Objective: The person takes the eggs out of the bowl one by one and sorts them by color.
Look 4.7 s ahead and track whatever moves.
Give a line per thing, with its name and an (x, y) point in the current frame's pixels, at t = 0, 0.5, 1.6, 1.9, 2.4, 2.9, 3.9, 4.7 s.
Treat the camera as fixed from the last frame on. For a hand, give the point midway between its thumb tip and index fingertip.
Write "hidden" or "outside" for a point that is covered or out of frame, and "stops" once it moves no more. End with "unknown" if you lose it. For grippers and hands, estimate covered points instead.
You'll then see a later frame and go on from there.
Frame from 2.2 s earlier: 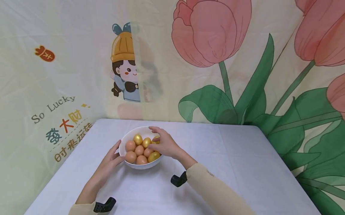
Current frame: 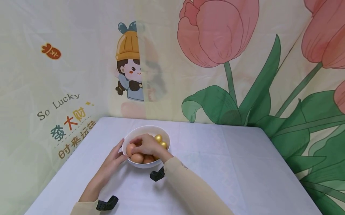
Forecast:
brown egg: (130, 149) (136, 145) (168, 138) (175, 142) (185, 147) (185, 146) (186, 146) (189, 147)
right hand: (128, 147) (132, 143) (166, 136) (175, 140) (184, 146) (184, 145) (186, 143) (186, 139)

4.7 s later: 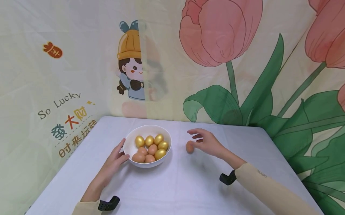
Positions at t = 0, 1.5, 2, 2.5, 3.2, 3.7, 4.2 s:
brown egg: (139, 158) (139, 158) (139, 158) (132, 152) (131, 149) (133, 148) (142, 142)
right hand: (187, 139) (144, 150) (138, 153) (132, 153) (129, 150) (130, 148) (139, 144)

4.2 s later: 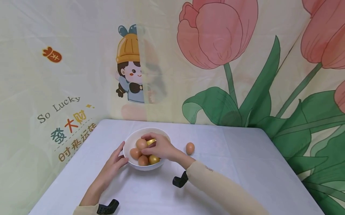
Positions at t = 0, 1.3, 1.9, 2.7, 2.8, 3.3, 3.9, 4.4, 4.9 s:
brown egg: (141, 145) (189, 140) (200, 145) (199, 148) stops
right hand: (139, 146) (187, 142) (199, 146) (199, 149) stops

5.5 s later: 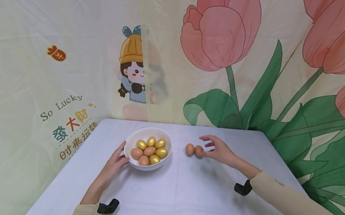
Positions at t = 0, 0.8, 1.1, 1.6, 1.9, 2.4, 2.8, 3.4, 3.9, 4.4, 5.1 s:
right hand: (199, 147) (169, 144) (160, 146) (147, 148) (142, 149) (137, 149) (133, 152) (131, 151) (130, 149) stops

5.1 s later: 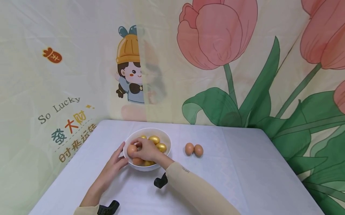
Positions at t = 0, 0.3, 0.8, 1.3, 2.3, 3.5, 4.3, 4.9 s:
brown egg: (132, 150) (132, 149) (134, 146) (139, 147) (167, 143) (201, 145) (209, 149) (208, 151)
right hand: (128, 150) (129, 147) (130, 145) (135, 147) (164, 143) (200, 144) (208, 148) (206, 151)

